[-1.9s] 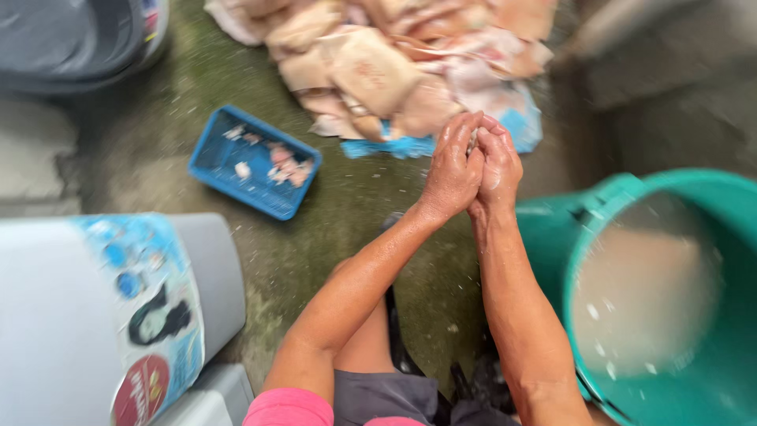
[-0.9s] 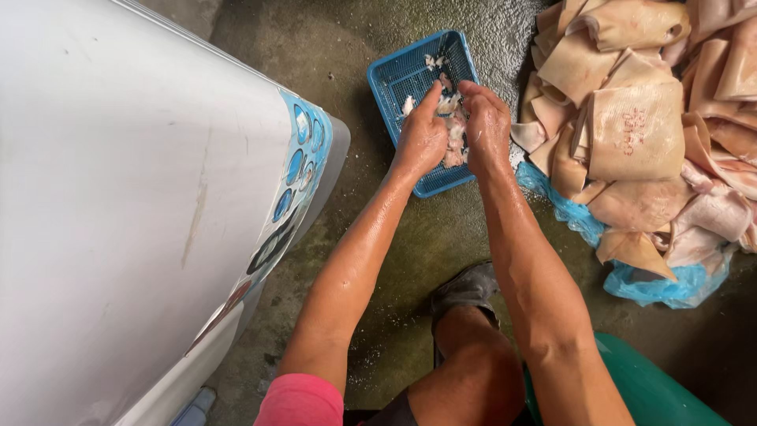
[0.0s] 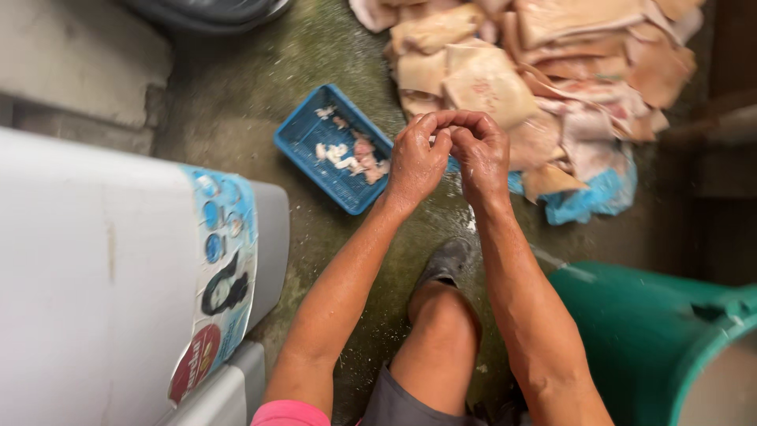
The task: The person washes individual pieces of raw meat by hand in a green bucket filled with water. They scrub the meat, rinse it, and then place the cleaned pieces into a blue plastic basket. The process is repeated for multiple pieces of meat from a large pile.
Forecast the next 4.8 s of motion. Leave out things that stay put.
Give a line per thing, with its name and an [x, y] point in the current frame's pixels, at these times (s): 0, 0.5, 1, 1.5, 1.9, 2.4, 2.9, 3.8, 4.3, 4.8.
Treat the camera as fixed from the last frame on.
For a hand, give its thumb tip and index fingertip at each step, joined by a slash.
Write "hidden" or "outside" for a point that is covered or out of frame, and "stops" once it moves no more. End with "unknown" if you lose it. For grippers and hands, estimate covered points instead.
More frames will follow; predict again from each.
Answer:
pork skin piece with red stamp: outside outside [737, 327] outside [689, 314] [699, 296] [703, 325] outside [679, 327] [636, 329]
left hand: [443, 131]/[453, 118] [742, 288]/outside [728, 346]/[748, 328] [732, 340]/[739, 292] [668, 292]/[653, 293] [665, 270]/[662, 274] [687, 284]/[668, 283] [744, 301]/[730, 293] [663, 279]/[639, 265] [658, 283]/[648, 301]
right hand: [455, 132]/[449, 119] [746, 284]/[756, 273] [715, 332]/[752, 313] [735, 338]/[739, 336] [712, 306]/[733, 306] [702, 297]/[688, 287] [718, 305]/[719, 296] [588, 375]/[585, 380] [590, 371]/[583, 371] [733, 316]/[739, 307]

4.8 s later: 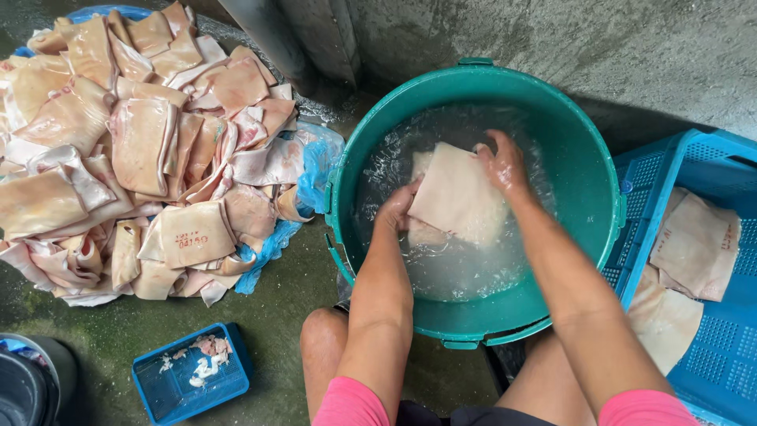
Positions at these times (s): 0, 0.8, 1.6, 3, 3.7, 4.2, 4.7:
pork skin piece with red stamp: [425, 227] [445, 231] [539, 72] [515, 120] outside [669, 194] hidden
plain pale pork skin piece: [459, 194] [461, 191] [539, 120] [510, 153] outside [688, 220] [691, 213]
left hand: [422, 173]/[441, 187] [430, 183]/[439, 188] [481, 128]/[471, 94] [467, 165]/[450, 146] [745, 224]/[725, 192] [637, 215]/[628, 186] [647, 214]/[649, 198]
right hand: [475, 152]/[483, 137] [484, 176]/[482, 145] [538, 142]/[546, 110] [525, 170]/[536, 160] outside [670, 231]/[681, 224] [679, 238]/[690, 226]

